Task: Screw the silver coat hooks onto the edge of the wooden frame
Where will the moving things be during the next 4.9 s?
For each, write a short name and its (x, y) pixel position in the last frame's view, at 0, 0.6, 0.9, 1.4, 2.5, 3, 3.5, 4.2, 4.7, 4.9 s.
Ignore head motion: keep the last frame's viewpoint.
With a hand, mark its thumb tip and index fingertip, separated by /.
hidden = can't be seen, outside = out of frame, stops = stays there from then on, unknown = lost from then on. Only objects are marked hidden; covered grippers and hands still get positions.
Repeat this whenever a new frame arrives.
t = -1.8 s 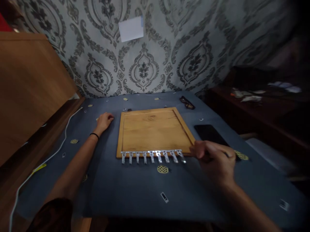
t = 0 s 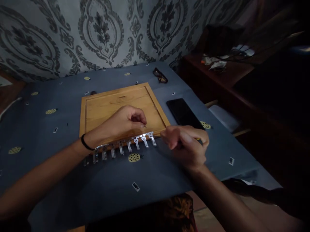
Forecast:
left hand: (144, 128)/(145, 127) (148, 134)/(151, 136) (148, 133)/(151, 136) (149, 133)/(151, 135) (148, 133)/(151, 135) (146, 134)/(153, 137) (150, 133)/(148, 130) (157, 147)/(147, 136) stops

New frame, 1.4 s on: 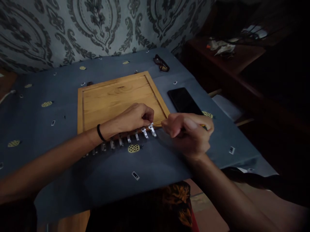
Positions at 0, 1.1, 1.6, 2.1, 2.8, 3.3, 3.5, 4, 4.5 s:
yellow and black screwdriver: (179, 127) (180, 129) (180, 129) (180, 129) (181, 130) (178, 130) (176, 130) (174, 128) (166, 123)
left hand: (149, 124)/(151, 126) (148, 124)/(151, 126) (146, 125)/(153, 127) (150, 123)/(148, 120) (157, 137)/(147, 127) stops
right hand: (183, 118)/(174, 139) (183, 120)/(173, 140) (183, 121)/(173, 140) (183, 121)/(174, 140) (182, 121)/(174, 141) (181, 119)/(173, 140) (178, 119)/(171, 139) (176, 103)/(172, 131) (161, 101)/(162, 125)

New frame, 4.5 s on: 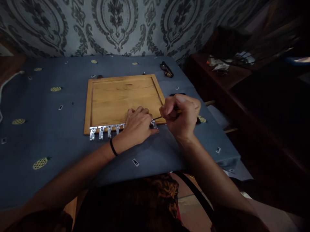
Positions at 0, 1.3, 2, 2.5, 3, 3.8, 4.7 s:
yellow and black screwdriver: (174, 113) (171, 105) (174, 103) (171, 104) (170, 105) (167, 105) (171, 105)
right hand: (174, 94)/(170, 115) (178, 92)/(173, 93) (179, 94)/(185, 94) (173, 95)/(180, 95) (168, 98)/(177, 97) (168, 101)/(173, 93) (171, 97)/(183, 96)

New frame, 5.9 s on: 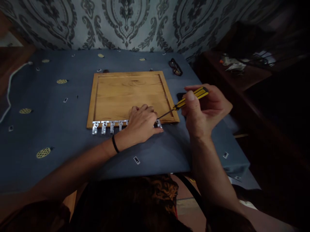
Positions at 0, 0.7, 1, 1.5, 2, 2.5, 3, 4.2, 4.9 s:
yellow and black screwdriver: (183, 102) (179, 103) (179, 104) (178, 105) (180, 103) (180, 102) (178, 102) (188, 100) (179, 103)
right hand: (186, 92)/(184, 89) (178, 95)/(179, 94) (178, 95)/(179, 94) (172, 100)/(176, 99) (173, 98)/(189, 102) (179, 93)/(189, 99) (173, 95)/(187, 99) (202, 83)/(196, 91) (185, 91)/(179, 98)

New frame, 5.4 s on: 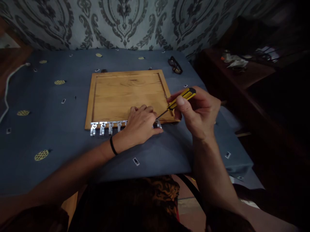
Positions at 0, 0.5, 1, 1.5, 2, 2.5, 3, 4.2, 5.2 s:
yellow and black screwdriver: (176, 103) (184, 101) (178, 102) (174, 103) (185, 101) (176, 103) (173, 104) (176, 104) (183, 101)
right hand: (174, 97)/(171, 99) (190, 87)/(187, 99) (180, 90)/(179, 102) (171, 100)/(173, 100) (190, 88)/(196, 97) (173, 94)/(185, 100) (171, 101)/(173, 99) (172, 95)/(183, 100) (186, 91)/(193, 102)

